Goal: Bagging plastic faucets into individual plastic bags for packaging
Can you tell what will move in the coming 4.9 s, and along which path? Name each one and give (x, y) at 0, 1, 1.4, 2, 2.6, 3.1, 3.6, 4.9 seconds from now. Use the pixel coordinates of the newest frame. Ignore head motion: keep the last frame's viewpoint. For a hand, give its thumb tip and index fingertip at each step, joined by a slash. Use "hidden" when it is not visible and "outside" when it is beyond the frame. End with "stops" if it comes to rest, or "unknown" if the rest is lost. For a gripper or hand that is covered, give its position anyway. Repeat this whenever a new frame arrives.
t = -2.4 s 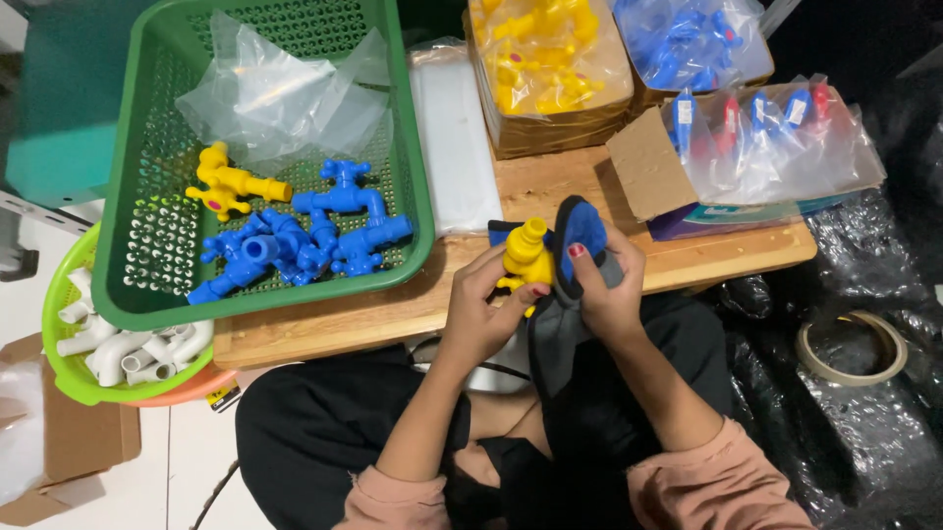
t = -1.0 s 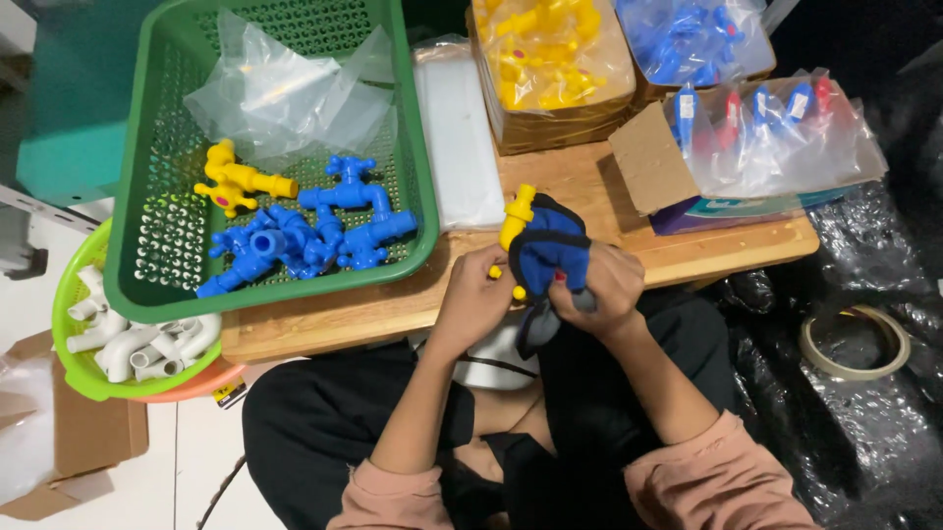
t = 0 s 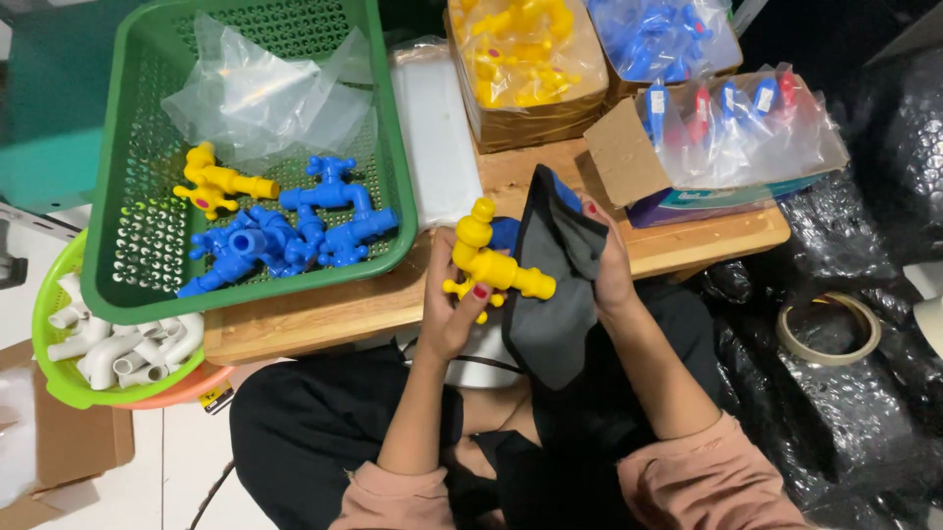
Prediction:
yellow plastic faucet: (492, 266) (508, 273) (496, 291) (497, 287) (483, 324) (497, 292) (490, 290) (499, 285)
gray and blue cloth: (554, 277) (549, 263) (527, 264) (542, 268) (658, 365) (552, 273) (528, 275) (547, 288)
left hand: (484, 287)/(483, 250) (518, 281)/(498, 263) (525, 285)/(501, 275) (500, 262)/(495, 268) (480, 311)/(485, 314) (500, 262)/(495, 273) (489, 243)/(501, 265) (512, 249)/(506, 258)
right hand: (585, 199)/(558, 214) (588, 202)/(571, 212) (554, 222)/(543, 246) (615, 228)/(605, 209) (702, 331)/(673, 325) (591, 286)/(561, 235) (509, 320)/(521, 251) (557, 206)/(560, 247)

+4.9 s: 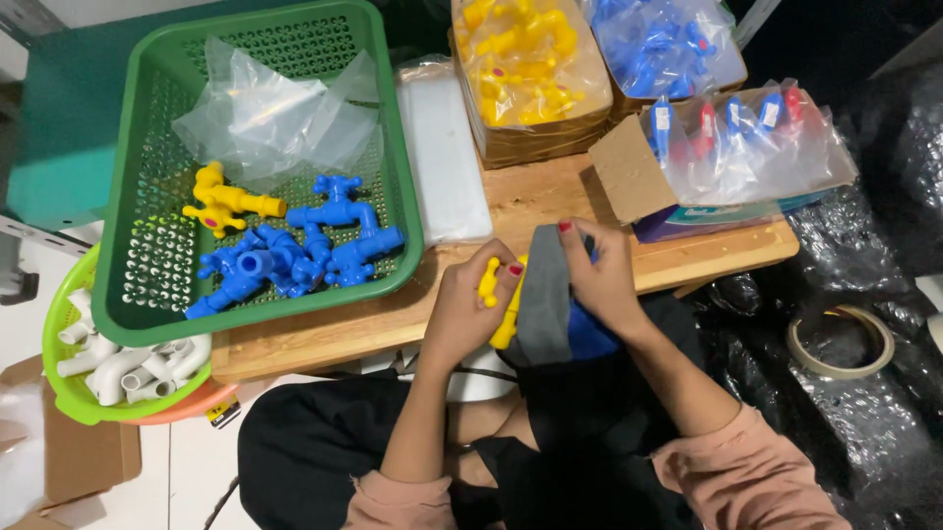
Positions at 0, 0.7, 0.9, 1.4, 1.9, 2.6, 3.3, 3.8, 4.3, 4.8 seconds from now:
yellow plastic faucet: (507, 299) (504, 296) (507, 292) (509, 273) (508, 271) (508, 282) (520, 276) (521, 277) stops
left hand: (519, 263)/(513, 271) (503, 253)/(505, 271) (500, 249)/(505, 261) (541, 295)/(479, 229) (524, 288)/(493, 271) (506, 309)/(504, 268) (513, 311)/(516, 259) (515, 305)/(520, 259) (518, 310)/(519, 264) (519, 313)/(518, 269)
right hand: (564, 218)/(567, 259) (560, 267)/(556, 244) (568, 260)/(570, 251) (583, 243)/(577, 244) (596, 212)/(578, 229) (529, 260)/(551, 237) (571, 220)/(572, 244) (567, 220)/(572, 246) (552, 253)/(570, 245) (555, 261)/(572, 249)

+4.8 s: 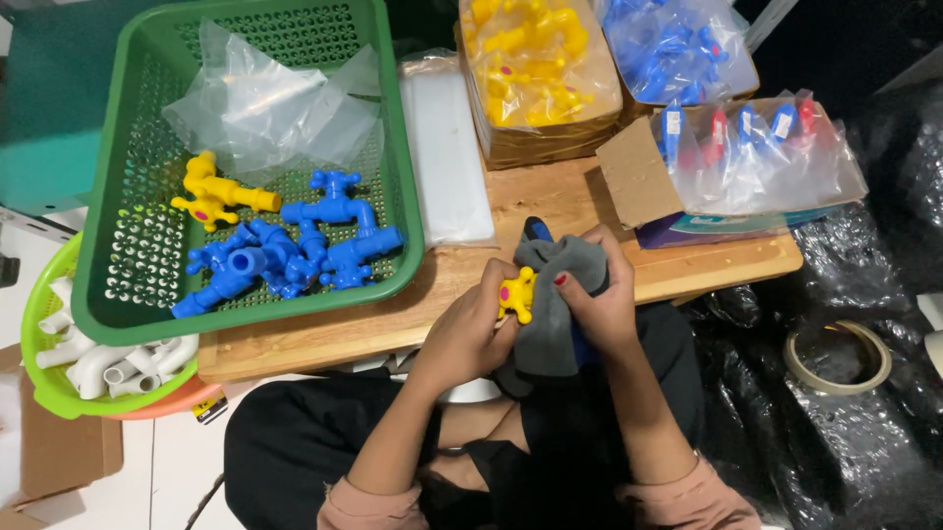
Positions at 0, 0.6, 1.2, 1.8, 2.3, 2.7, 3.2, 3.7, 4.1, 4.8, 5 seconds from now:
yellow plastic faucet: (520, 293) (519, 286) (511, 288) (505, 290) (508, 293) (501, 286) (497, 284) (492, 284) stops
gray and blue cloth: (554, 305) (557, 305) (551, 309) (550, 321) (536, 304) (544, 306) (545, 298) (533, 301) (532, 303) (532, 314) (532, 314)
left hand: (516, 322)/(517, 278) (506, 314)/(519, 249) (490, 309)/(522, 250) (489, 310)/(520, 266) (487, 304)/(516, 260) (479, 284)/(502, 259) (515, 290)/(489, 264) (508, 285)/(489, 263) (504, 287)/(485, 263) (488, 274)/(480, 250) (490, 274)/(484, 252)
right hand: (556, 271)/(572, 258) (574, 265)/(590, 268) (540, 283)/(549, 248) (551, 278)/(541, 259) (536, 251)/(538, 239) (549, 266)/(545, 222) (553, 273)/(558, 233) (538, 263)/(539, 237) (542, 268)/(550, 253) (539, 284)/(550, 263) (548, 279)/(534, 263)

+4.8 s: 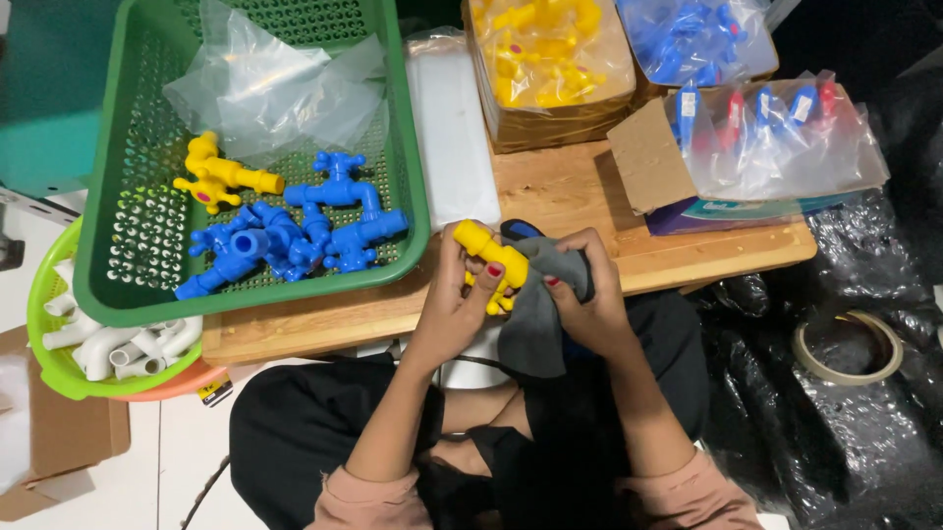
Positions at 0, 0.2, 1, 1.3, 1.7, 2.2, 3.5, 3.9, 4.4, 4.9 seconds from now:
yellow plastic faucet: (495, 265) (498, 264) (511, 300) (514, 289) (526, 264) (523, 249) (528, 250) (525, 239) (524, 236) (528, 247)
gray and blue cloth: (541, 302) (541, 301) (572, 294) (573, 286) (570, 281) (570, 296) (548, 305) stops
left hand: (497, 260)/(489, 236) (499, 260)/(493, 238) (493, 266)/(509, 250) (502, 253)/(522, 239) (486, 233)/(528, 222) (504, 247)/(497, 221) (534, 272)/(521, 239) (525, 257)/(518, 231) (521, 256)/(514, 234) (531, 268)/(522, 244)
right hand: (548, 271)/(560, 250) (557, 266)/(543, 250) (617, 242)/(595, 234) (625, 238)/(603, 228) (629, 232)/(607, 222) (631, 244)/(579, 260) (550, 231)/(529, 247) (528, 280)/(539, 226) (559, 252)/(536, 222) (534, 248)/(532, 265)

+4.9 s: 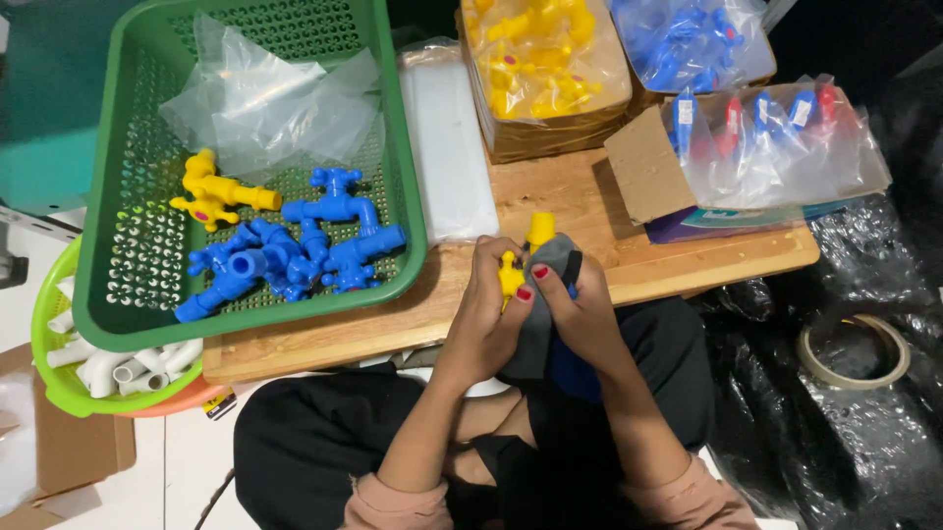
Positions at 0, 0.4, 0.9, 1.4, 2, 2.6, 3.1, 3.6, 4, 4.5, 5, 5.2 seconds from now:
yellow plastic faucet: (526, 259) (532, 261) (529, 263) (533, 261) (541, 263) (536, 257) (530, 265) (533, 269) (522, 275) (520, 271) (514, 266) (509, 284)
gray and blue cloth: (550, 317) (546, 315) (551, 325) (549, 330) (550, 334) (548, 334) (538, 346) (537, 342) (527, 347) (537, 347) (627, 349) (598, 327)
left hand: (529, 281)/(520, 256) (524, 283)/(520, 260) (515, 279)/(516, 256) (505, 272)/(526, 242) (513, 272)/(540, 248) (511, 271)/(528, 249) (494, 256)/(519, 255) (496, 260)/(518, 258) (480, 254)/(512, 253) (483, 263)/(497, 243) (457, 249)/(494, 239) (465, 247)/(495, 247)
right hand: (532, 258)/(531, 275) (527, 293)/(536, 257) (540, 299)/(536, 257) (546, 272)/(543, 271) (542, 268)/(536, 263) (533, 263)/(533, 257) (521, 279)/(531, 269) (515, 312)/(524, 268) (525, 305)/(525, 255) (545, 275)/(528, 259) (686, 316)/(652, 316) (647, 306)/(611, 261)

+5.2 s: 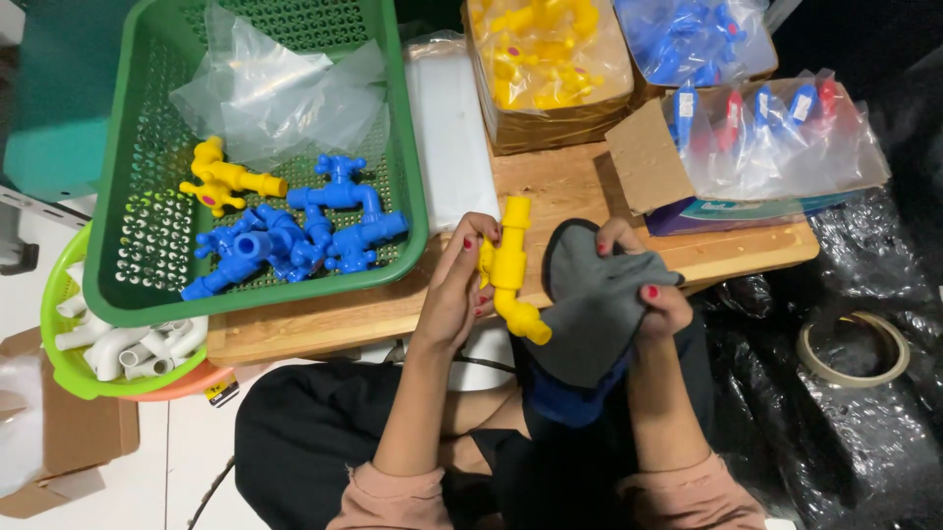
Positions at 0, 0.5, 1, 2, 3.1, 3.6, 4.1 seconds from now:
yellow plastic faucet: (508, 269) (505, 277) (515, 281) (529, 257) (529, 238) (537, 245) (538, 244)
gray and blue cloth: (595, 314) (538, 297) (538, 315) (538, 305) (535, 305) (545, 303) (549, 303)
left hand: (466, 232)/(495, 233) (490, 223)/(504, 227) (499, 221)/(518, 231) (514, 267)/(511, 218) (499, 250)/(515, 218) (487, 257)/(519, 239) (486, 252)/(514, 243)
right hand: (644, 293)/(609, 249) (520, 290)/(565, 214) (525, 262)/(537, 240) (548, 247)/(565, 233) (548, 252)/(574, 237) (530, 263)/(577, 193) (538, 253)/(572, 206)

